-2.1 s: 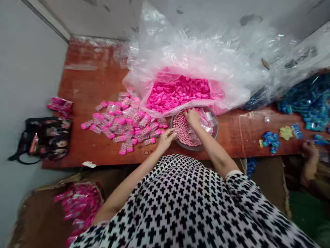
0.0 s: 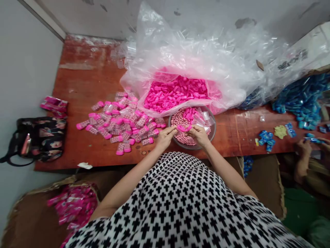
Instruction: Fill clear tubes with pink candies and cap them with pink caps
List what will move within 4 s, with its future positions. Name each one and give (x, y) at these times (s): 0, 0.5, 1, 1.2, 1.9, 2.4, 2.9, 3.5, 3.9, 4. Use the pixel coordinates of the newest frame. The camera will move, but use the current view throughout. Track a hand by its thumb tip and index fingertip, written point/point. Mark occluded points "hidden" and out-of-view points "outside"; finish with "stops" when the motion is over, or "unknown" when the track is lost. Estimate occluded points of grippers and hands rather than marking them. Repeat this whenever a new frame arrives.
clear candy tube: (176, 129) (177, 136) hidden hidden hidden hidden hidden hidden hidden hidden
pink cap: (181, 129) (181, 136) hidden hidden hidden hidden hidden hidden hidden hidden
clear candy tube: hidden hidden hidden (197, 118) (180, 131) (177, 128) (179, 131) (171, 130) (176, 123) (177, 123)
pink cap: hidden hidden hidden hidden hidden hidden hidden (183, 113) (184, 121) (184, 121)
left hand: (177, 131)/(178, 127) (178, 136)/(181, 134) unknown
right hand: (189, 131)/(187, 130) (181, 134)/(180, 134) (194, 119)/(191, 121) (196, 119)/(196, 122) (178, 132)/(178, 131) (179, 132)/(180, 129) (180, 135)/(178, 132) (183, 119)/(181, 119) (184, 123)/(182, 119) (183, 123)/(182, 120)

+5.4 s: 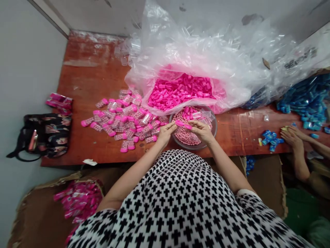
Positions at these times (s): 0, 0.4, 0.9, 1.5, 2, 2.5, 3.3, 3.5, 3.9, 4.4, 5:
clear candy tube: (175, 125) (181, 130) (178, 128) hidden hidden hidden hidden hidden hidden hidden hidden
pink cap: (180, 124) (186, 130) (183, 128) hidden hidden hidden hidden hidden hidden hidden hidden
clear candy tube: hidden hidden hidden hidden (193, 124) (183, 126) (179, 126) (177, 125) (174, 124) (178, 123) (184, 126)
pink cap: hidden hidden hidden hidden hidden hidden hidden hidden (188, 111) (191, 117) (189, 122)
left hand: (177, 125)/(178, 121) (182, 132)/(184, 128) (181, 129)/(183, 125) (168, 128)/(168, 122) (173, 130)/(174, 127) (175, 129)/(176, 124) (181, 128)/(180, 124) (180, 127)/(180, 122) (175, 121)/(178, 119) (180, 124)/(182, 120) (185, 128)/(187, 124)
right hand: (192, 128)/(189, 121) (191, 127)/(185, 129) (185, 123)/(180, 126) (189, 128)/(186, 126) (194, 128)/(191, 126) (182, 129)/(181, 126) (191, 123)/(189, 121) (193, 112)/(191, 113) (188, 112)/(189, 112) (189, 117)/(191, 117) (189, 125)/(187, 120)

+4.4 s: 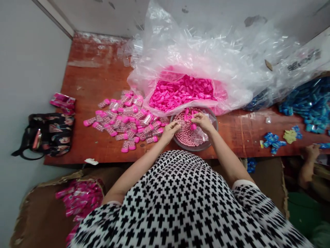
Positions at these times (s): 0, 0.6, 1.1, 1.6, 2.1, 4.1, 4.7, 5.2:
clear candy tube: (179, 124) (185, 128) (183, 123) (187, 123) (186, 124) (138, 104) hidden hidden
pink cap: (192, 118) (190, 124) (188, 128) (192, 122) (190, 123) (144, 103) hidden hidden
clear candy tube: hidden hidden hidden hidden hidden hidden (194, 110) (192, 126)
left hand: (181, 125)/(183, 121) (186, 130)/(188, 126) (185, 125)/(187, 121) (188, 125)/(190, 121) (188, 127)/(191, 122) (146, 109)/(141, 98) (190, 125)/(188, 115) (191, 129)/(194, 129)
right hand: (190, 119)/(192, 119) (190, 127)/(188, 122) (189, 133)/(187, 129) (194, 125)/(193, 119) (191, 127)/(189, 124) (195, 117)/(193, 115) (196, 112)/(194, 108) (194, 128)/(193, 123)

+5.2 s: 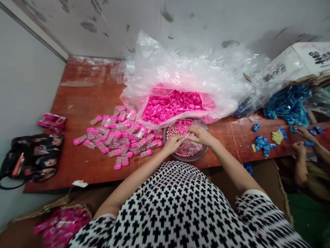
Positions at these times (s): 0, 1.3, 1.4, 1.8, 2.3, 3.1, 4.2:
clear candy tube: (185, 136) (175, 139) (174, 139) (169, 138) (173, 133) (171, 136) (168, 138)
left hand: (184, 140)/(187, 140) (176, 140)/(178, 137) (175, 140)/(176, 137) (171, 140)/(172, 135) (175, 134)/(177, 131) (172, 139)/(173, 135) (171, 139)/(172, 135)
right hand: (186, 138)/(185, 134) (182, 143)/(181, 138) (186, 137)/(184, 135) (179, 123)/(180, 124) (187, 125)/(187, 120) (182, 137)/(180, 127) (178, 128)/(179, 122)

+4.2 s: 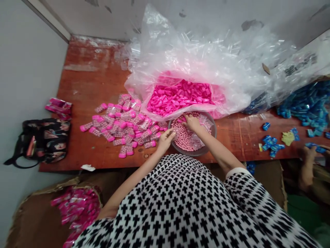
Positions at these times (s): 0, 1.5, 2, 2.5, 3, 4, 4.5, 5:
clear candy tube: (173, 132) (174, 132) (173, 133) (173, 132) (175, 132) (172, 118) (172, 117) (167, 126)
pink cap: hidden hidden hidden hidden hidden (195, 90) (180, 114) (174, 123)
left hand: (176, 133)/(177, 130) (177, 132)/(178, 129) (176, 132)/(176, 129) (177, 133)/(178, 129) (177, 134)/(179, 128) (174, 116)/(175, 114) (172, 116)/(173, 113) (165, 129)/(169, 125)
right hand: (183, 122)/(185, 115) (199, 117)/(197, 114) (191, 120)/(192, 118) (190, 119)/(189, 117) (187, 129)/(185, 129) (193, 89)/(194, 86) (181, 116)/(181, 109) (175, 124)/(176, 120)

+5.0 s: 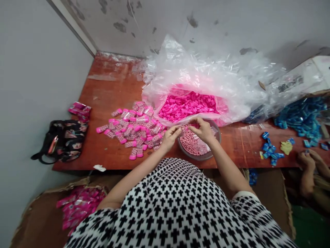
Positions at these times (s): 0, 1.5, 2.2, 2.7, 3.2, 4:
clear candy tube: (182, 128) (177, 131) (175, 131) (172, 131) (164, 130) (167, 139)
pink cap: (188, 126) (180, 130) (179, 128) (177, 131) (167, 128) (171, 138)
left hand: (182, 130)/(183, 128) (178, 135)/(181, 131) (177, 131)/(180, 129) (174, 133)/(176, 129) (165, 130)/(167, 127) (157, 129)/(156, 121)
right hand: (189, 127)/(190, 123) (181, 135)/(176, 130) (181, 131)/(177, 122) (180, 128)/(176, 128) (169, 127)/(165, 130) (181, 111)/(182, 111)

